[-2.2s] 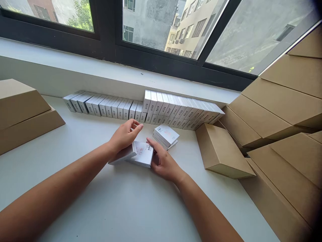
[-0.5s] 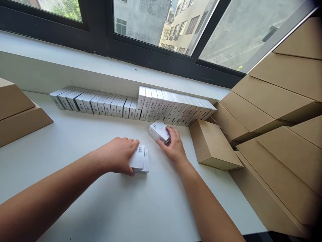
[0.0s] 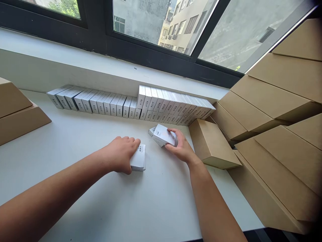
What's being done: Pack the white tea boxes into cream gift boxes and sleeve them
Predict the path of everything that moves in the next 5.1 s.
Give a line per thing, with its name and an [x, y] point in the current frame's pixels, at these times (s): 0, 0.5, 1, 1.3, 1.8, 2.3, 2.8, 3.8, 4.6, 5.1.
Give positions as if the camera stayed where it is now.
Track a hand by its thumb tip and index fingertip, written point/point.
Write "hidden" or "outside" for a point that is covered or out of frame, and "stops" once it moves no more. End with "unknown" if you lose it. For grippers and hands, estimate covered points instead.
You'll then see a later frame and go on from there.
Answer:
stack of white tea boxes: [136, 158] [130, 146] [125, 146] [125, 145] [131, 144] [121, 146] [123, 147] [122, 148] [121, 142] [130, 150]
stack of white tea boxes: [163, 136] [161, 133] [162, 148] [159, 148] [157, 150] [156, 151] [155, 152] [156, 152] [164, 147] [150, 152]
left hand: [128, 168]/[134, 153] [126, 157]/[127, 144] [118, 155]/[123, 142] [117, 154]/[123, 142] [131, 155]/[129, 142] [115, 157]/[118, 142] [118, 160]/[123, 144] [112, 158]/[120, 144] [110, 151]/[116, 139] [120, 158]/[127, 146]
right hand: [166, 144]/[167, 131] [157, 138]/[167, 129] [162, 161]/[163, 141] [157, 158]/[162, 140] [154, 160]/[162, 147] [154, 163]/[160, 148] [155, 165]/[157, 149] [156, 165]/[156, 147] [164, 157]/[165, 141] [151, 165]/[149, 145]

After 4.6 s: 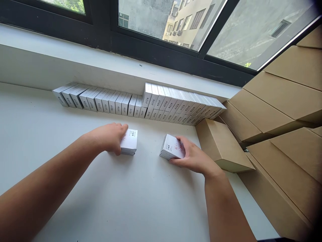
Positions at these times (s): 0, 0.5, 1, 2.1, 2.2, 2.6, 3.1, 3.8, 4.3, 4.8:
stack of white tea boxes: [127, 142] [137, 151] [140, 152] [131, 144] [130, 143] [125, 141] [122, 139] [119, 138] stops
stack of white tea boxes: [172, 148] [158, 153] [160, 154] [172, 155] [172, 155] [161, 143] [157, 138] [146, 130] stops
cream gift box with hinged lid: [221, 145] [221, 145] [221, 145] [220, 141] [219, 142] [219, 143] [198, 149] [195, 166] [208, 182] [202, 184]
left hand: [116, 151]/[122, 138] [126, 159]/[133, 146] [130, 161]/[134, 147] [161, 171]/[172, 155] [160, 163]/[171, 156] [153, 147]/[159, 142] [147, 142]/[155, 136] [167, 159]/[156, 161] [172, 145]/[170, 147] [147, 149]/[147, 111]
right hand: [172, 158]/[172, 141] [157, 166]/[156, 146] [156, 168]/[157, 146] [209, 142]/[236, 149] [209, 145]/[235, 149] [208, 149]/[230, 148] [210, 169]/[213, 143] [213, 195]/[215, 155] unknown

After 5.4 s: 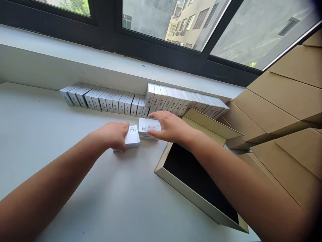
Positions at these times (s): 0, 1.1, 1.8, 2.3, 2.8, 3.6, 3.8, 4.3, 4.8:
stack of white tea boxes: [128, 138] [124, 138] [162, 164] [157, 167] [160, 170] [176, 189] [176, 186] [177, 192] [180, 192]
stack of white tea boxes: [149, 128] [200, 187] [169, 190] [206, 215] stops
cream gift box with hinged lid: [199, 182] [199, 182] [199, 182] [199, 182] [175, 192] [187, 200] stops
left hand: [121, 148]/[125, 136] [117, 146]/[121, 133] [149, 174]/[153, 156] [143, 173]/[151, 159] [146, 175]/[159, 158] [151, 183]/[188, 167] [170, 207]/[183, 166] [193, 238]/[173, 198] [202, 236]/[174, 193]
right hand: [149, 132]/[148, 119] [208, 203]/[194, 174] [162, 201]/[166, 192] [196, 200]/[197, 162] [196, 189]/[183, 181] [210, 193]/[196, 188] [210, 194]/[196, 188] [219, 149]/[204, 151] [210, 139]/[222, 133]

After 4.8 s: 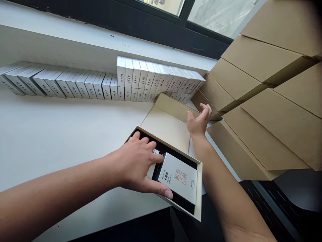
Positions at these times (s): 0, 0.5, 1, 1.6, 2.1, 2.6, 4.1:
stack of white tea boxes: [152, 165] [152, 164] [154, 165] [152, 162] [151, 163] [130, 146] [128, 145]
left hand: [174, 198]/[153, 168] [175, 180]/[156, 166] [177, 192]/[165, 162] [159, 164]/[155, 164] [159, 163]/[155, 164] [157, 168]/[160, 166] [155, 164]/[159, 169]
right hand: [188, 113]/[198, 105] [189, 115]/[196, 112] [196, 111]/[204, 106] [195, 112]/[202, 107] [193, 113]/[200, 108] [193, 113]/[199, 108] [197, 112]/[204, 107]

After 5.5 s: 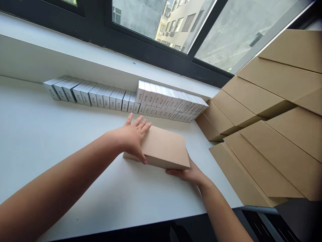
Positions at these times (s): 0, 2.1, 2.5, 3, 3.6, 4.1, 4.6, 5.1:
cream gift box with hinged lid: [160, 148] hidden outside stops
handful of white tea boxes: [141, 89] [143, 83] [128, 79] [119, 115] [125, 116] [118, 122] stops
left hand: [149, 165]/[152, 126] [146, 95]/[144, 85] [122, 86]/[111, 74] [125, 131]/[110, 111] [120, 122]/[117, 118] [110, 115]/[115, 116] [112, 116]/[113, 115] [119, 123]/[112, 119]

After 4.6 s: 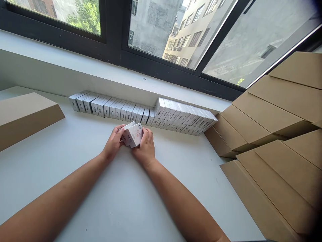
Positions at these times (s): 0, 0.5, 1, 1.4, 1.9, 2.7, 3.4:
left hand: [125, 128]/[125, 126] [131, 135]/[124, 130] [121, 128]/[129, 128] [123, 129]/[124, 123] [132, 138]/[126, 123] [136, 146]/[129, 126] [134, 148]/[131, 125]
right hand: [135, 145]/[142, 128] [131, 144]/[146, 125] [129, 148]/[135, 128] [127, 147]/[136, 128] [130, 144]/[135, 129] [136, 136]/[137, 128] [140, 136]/[140, 127]

